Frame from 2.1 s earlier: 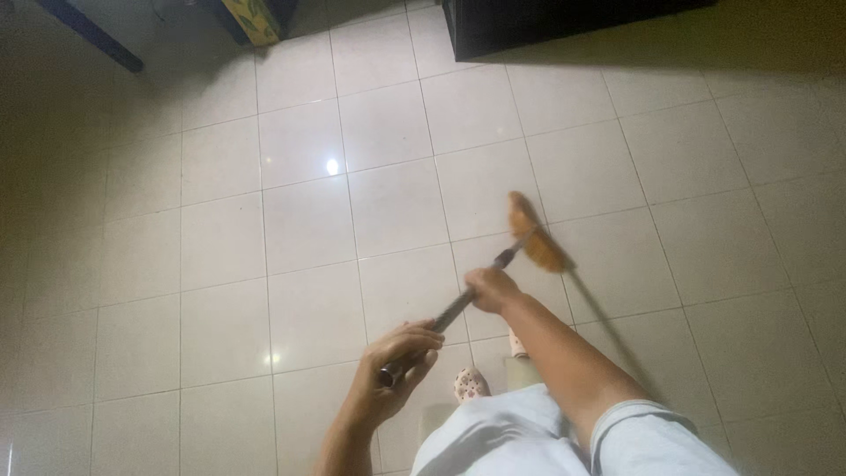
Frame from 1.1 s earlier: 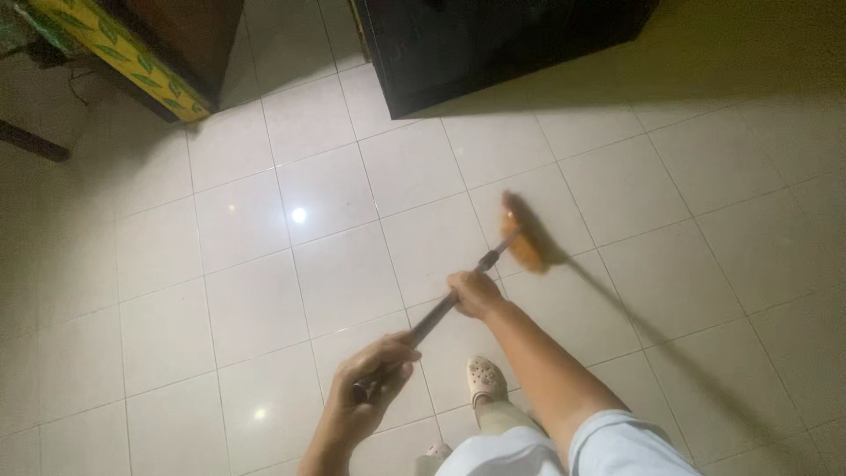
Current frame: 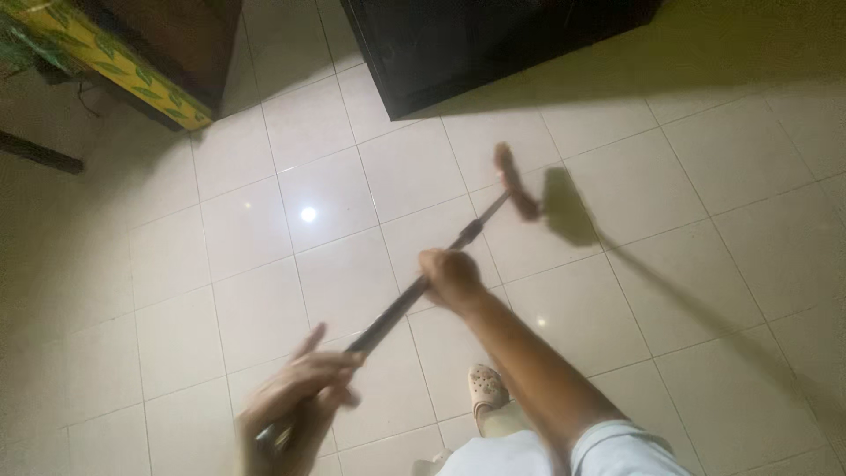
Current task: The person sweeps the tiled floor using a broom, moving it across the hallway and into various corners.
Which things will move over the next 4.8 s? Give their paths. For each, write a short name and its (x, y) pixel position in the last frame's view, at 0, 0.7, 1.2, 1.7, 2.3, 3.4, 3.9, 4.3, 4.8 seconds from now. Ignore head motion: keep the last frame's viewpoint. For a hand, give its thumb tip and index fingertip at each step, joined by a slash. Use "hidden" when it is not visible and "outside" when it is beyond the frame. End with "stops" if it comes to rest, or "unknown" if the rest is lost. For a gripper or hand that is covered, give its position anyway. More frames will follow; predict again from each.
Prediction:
long-handled broom with orange bristles: (465, 237) (536, 260) (482, 302) (548, 249) (566, 235) (596, 259) (571, 275) (606, 281) (605, 340)
left hand: (339, 381)/(347, 385) (464, 377)/(463, 364) (430, 376)/(418, 382) (447, 363)/(442, 355) (529, 377)/(516, 372) (553, 397)/(543, 384) (545, 396)/(541, 391) (452, 265)/(464, 272) (568, 259)/(558, 278)
right hand: (418, 273)/(430, 273) (497, 298)/(494, 294) (448, 331)/(449, 328) (481, 273)/(496, 283) (524, 254)/(520, 259) (530, 266)/(539, 274) (517, 289)/(528, 294) (522, 266)/(530, 265) (541, 300)/(545, 309)

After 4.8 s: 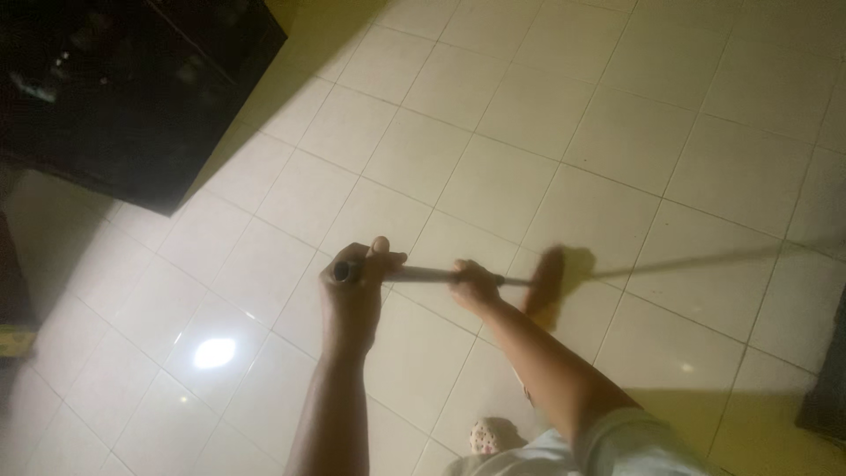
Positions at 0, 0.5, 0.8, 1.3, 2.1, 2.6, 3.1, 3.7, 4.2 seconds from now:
long-handled broom with orange bristles: (497, 280) (478, 217) (572, 331) (478, 194) (475, 194) (466, 293) (418, 190) (431, 251) (436, 260)
left hand: (381, 250)/(386, 269) (340, 312)/(357, 310) (420, 266)/(425, 276) (444, 312)/(436, 315) (442, 282)/(443, 278) (428, 270)/(418, 271) (357, 336)/(365, 343) (437, 329)/(438, 331) (413, 365)/(394, 378)
right hand: (453, 277)/(460, 283) (436, 249)/(441, 250) (508, 314)/(516, 326) (442, 228)/(450, 233) (435, 222)/(445, 227) (448, 304)/(458, 306) (386, 237)/(389, 218) (423, 274)/(417, 267) (406, 296)/(415, 287)

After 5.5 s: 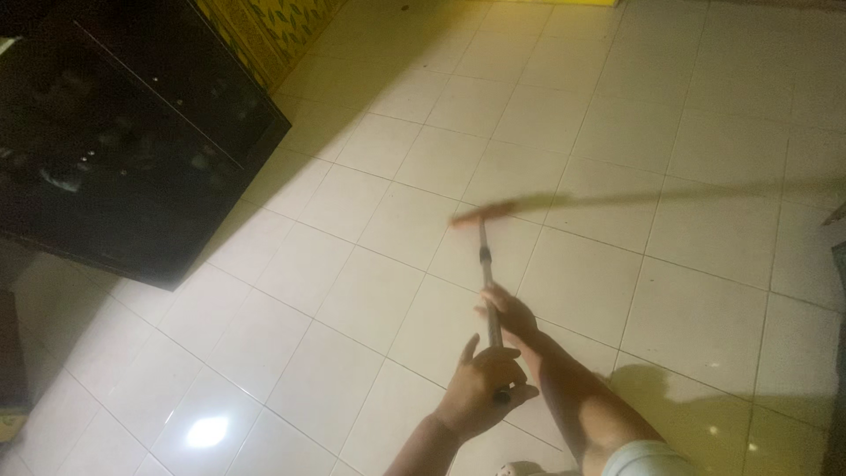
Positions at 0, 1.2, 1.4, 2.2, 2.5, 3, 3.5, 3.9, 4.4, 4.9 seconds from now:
long-handled broom with orange bristles: (485, 257) (512, 254) (609, 333) (558, 235) (633, 313) (487, 211) (557, 289) (475, 210) (500, 255) (531, 231)
left hand: (529, 394)/(516, 388) (403, 298)/(409, 313) (428, 278)/(440, 285) (495, 324)/(470, 319) (525, 302)/(531, 307) (498, 308)/(478, 311) (485, 283)/(487, 297) (541, 295)/(520, 281) (589, 351)/(574, 345) (611, 346)/(604, 335)
right hand: (474, 306)/(480, 296) (454, 281)/(468, 290) (535, 334)/(541, 341) (497, 273)/(508, 281) (568, 326)/(568, 319) (448, 255)/(458, 259) (505, 302)/(514, 303) (448, 247)/(456, 241) (488, 281)/(489, 285) (519, 263)/(513, 274)

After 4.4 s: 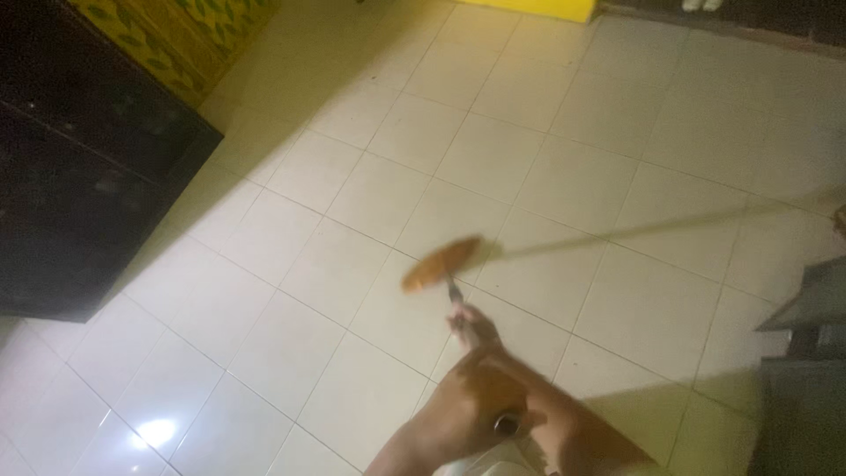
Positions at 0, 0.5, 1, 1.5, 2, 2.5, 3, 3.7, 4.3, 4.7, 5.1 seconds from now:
long-handled broom with orange bristles: (456, 296) (479, 283) (479, 228) (507, 301) (524, 251) (556, 211) (596, 174) (784, 29) outside outside outside
left hand: (530, 418)/(516, 411) (543, 429)/(536, 416) (534, 391)/(533, 378) (556, 424)/(553, 418) (583, 420)/(573, 408) (655, 365)/(639, 356) (683, 285)/(676, 277) outside (814, 53)/(827, 32) outside outside
right hand: (450, 316)/(451, 319) (473, 307)/(468, 317) (464, 281)/(470, 264) (488, 326)/(494, 337) (494, 299)/(505, 307) (541, 256)/(540, 246) (575, 222)/(569, 232) (707, 107)/(705, 116) (780, 96)/(779, 98) (660, 47)/(667, 55) (668, 15)/(674, 8)

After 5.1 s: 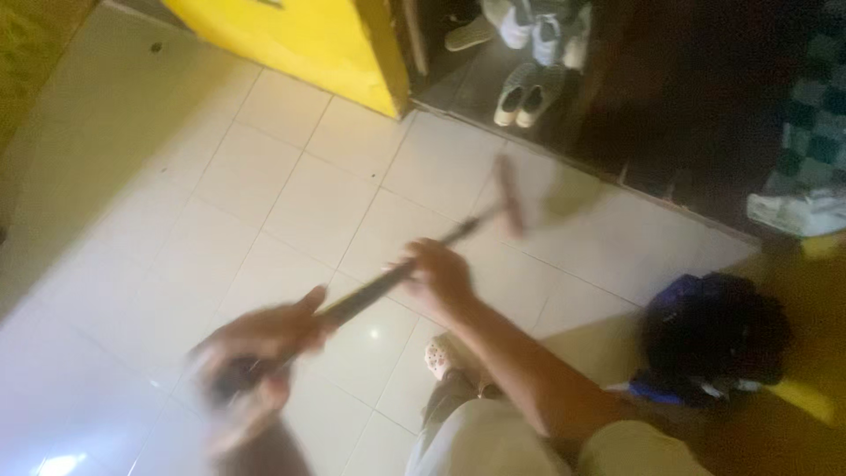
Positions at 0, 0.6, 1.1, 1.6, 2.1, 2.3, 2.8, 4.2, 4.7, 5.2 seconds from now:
long-handled broom with orange bristles: (463, 231) (350, 246) (419, 272) (291, 219) (491, 198) (433, 189) (301, 179) (284, 263) (262, 192) (325, 297)
left hand: (288, 370)/(307, 337) (304, 309)/(312, 315) (249, 329)/(275, 334) (240, 320)/(245, 310) (365, 222)/(380, 229) (318, 221)/(337, 224) (335, 241)/(337, 253) (308, 356)/(330, 360) (315, 241)/(314, 241) (361, 378)/(372, 368)
right hand: (398, 269)/(404, 260) (330, 277)/(345, 278) (387, 293)/(391, 290) (301, 270)/(313, 259) (462, 235)/(467, 231) (415, 233)/(423, 232) (332, 237)/(326, 225) (341, 319)/(349, 310) (316, 240)/(318, 230) (394, 336)/(395, 319)

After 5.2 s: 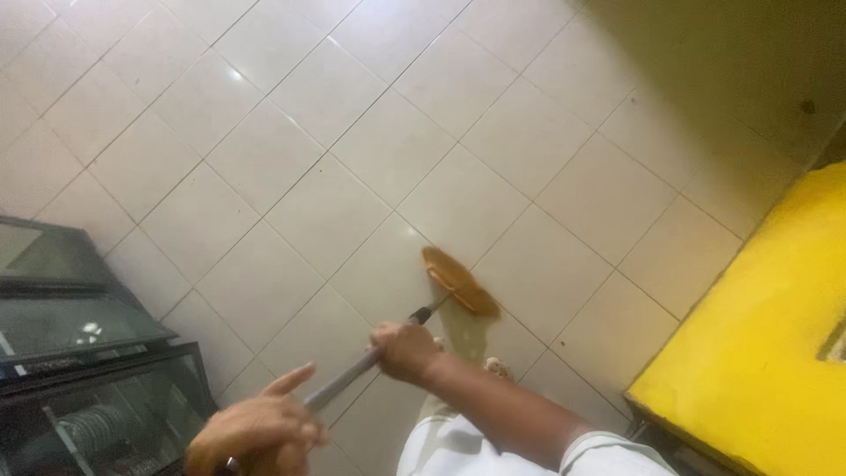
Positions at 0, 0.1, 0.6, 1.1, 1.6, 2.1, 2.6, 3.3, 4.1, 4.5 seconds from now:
long-handled broom with orange bristles: (419, 316) (431, 291) (463, 186) (491, 205) (424, 202) (541, 179) (357, 227) (396, 196) (388, 176) (450, 191)
left hand: (281, 444)/(294, 444) (301, 388)/(311, 392) (296, 292)/(313, 280) (411, 279)/(420, 272) (292, 311)/(313, 286) (386, 256)/(402, 259) (411, 306)/(399, 301) (308, 269)/(316, 261) (316, 226)/(322, 222) (355, 218)/(354, 213)
right hand: (368, 354)/(385, 358) (393, 320)/(400, 323) (414, 234)/(422, 237) (459, 247)/(457, 249) (366, 249)/(382, 257) (478, 223)/(480, 222) (360, 276)/(363, 271) (331, 244)/(356, 247) (323, 216)/(343, 228) (423, 228)/(426, 231)

